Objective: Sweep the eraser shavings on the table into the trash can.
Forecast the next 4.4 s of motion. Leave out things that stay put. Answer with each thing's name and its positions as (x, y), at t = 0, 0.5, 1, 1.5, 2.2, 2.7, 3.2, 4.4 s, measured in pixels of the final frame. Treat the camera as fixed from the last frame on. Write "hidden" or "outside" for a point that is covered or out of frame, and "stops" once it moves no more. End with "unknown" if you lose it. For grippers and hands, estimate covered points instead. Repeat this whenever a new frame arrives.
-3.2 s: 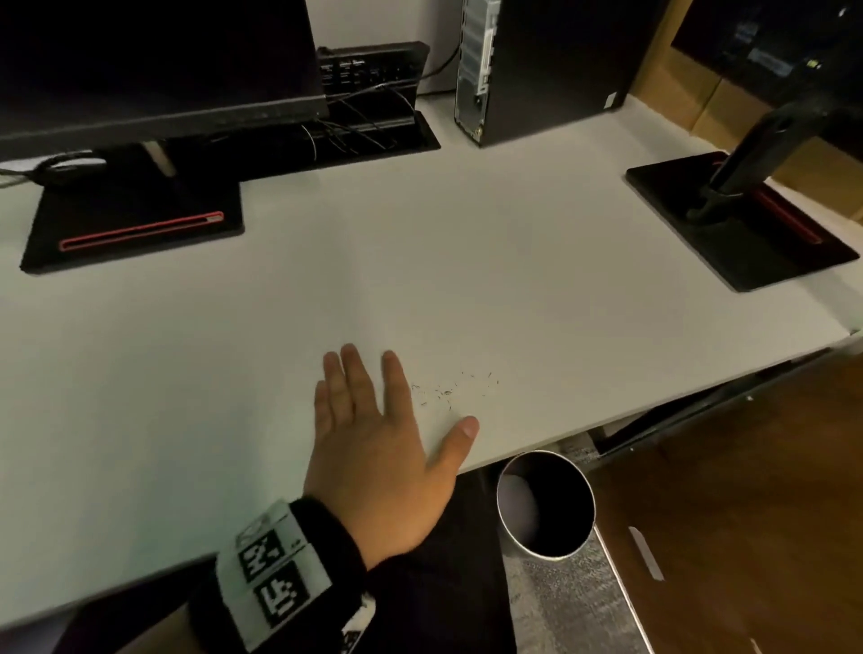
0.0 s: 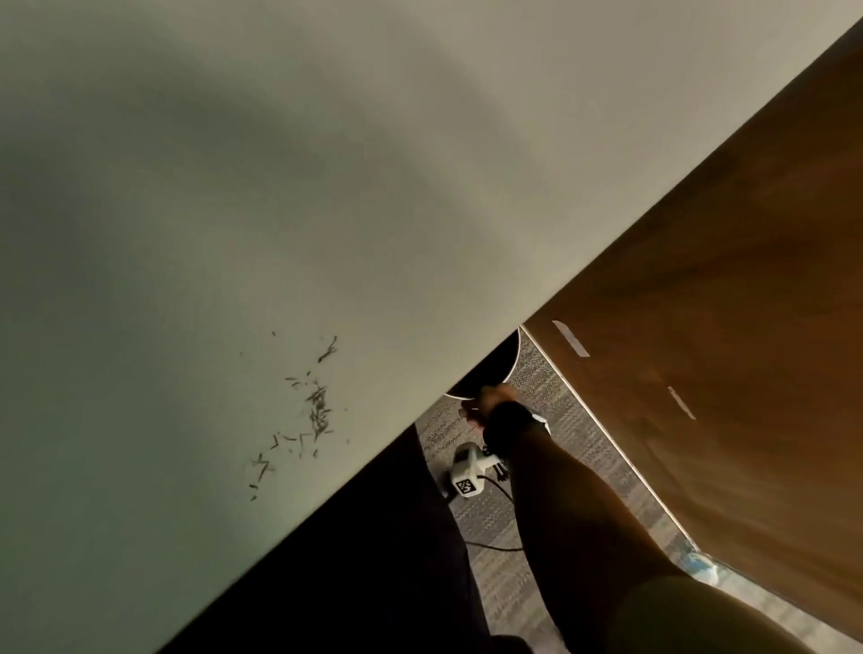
eraser shavings: (305, 418) (305, 418) (305, 418) (317, 395) hidden hidden hidden hidden
round black trash can with silver rim: hidden hidden hidden (521, 412) (506, 538) (511, 531) (508, 468) (493, 491)

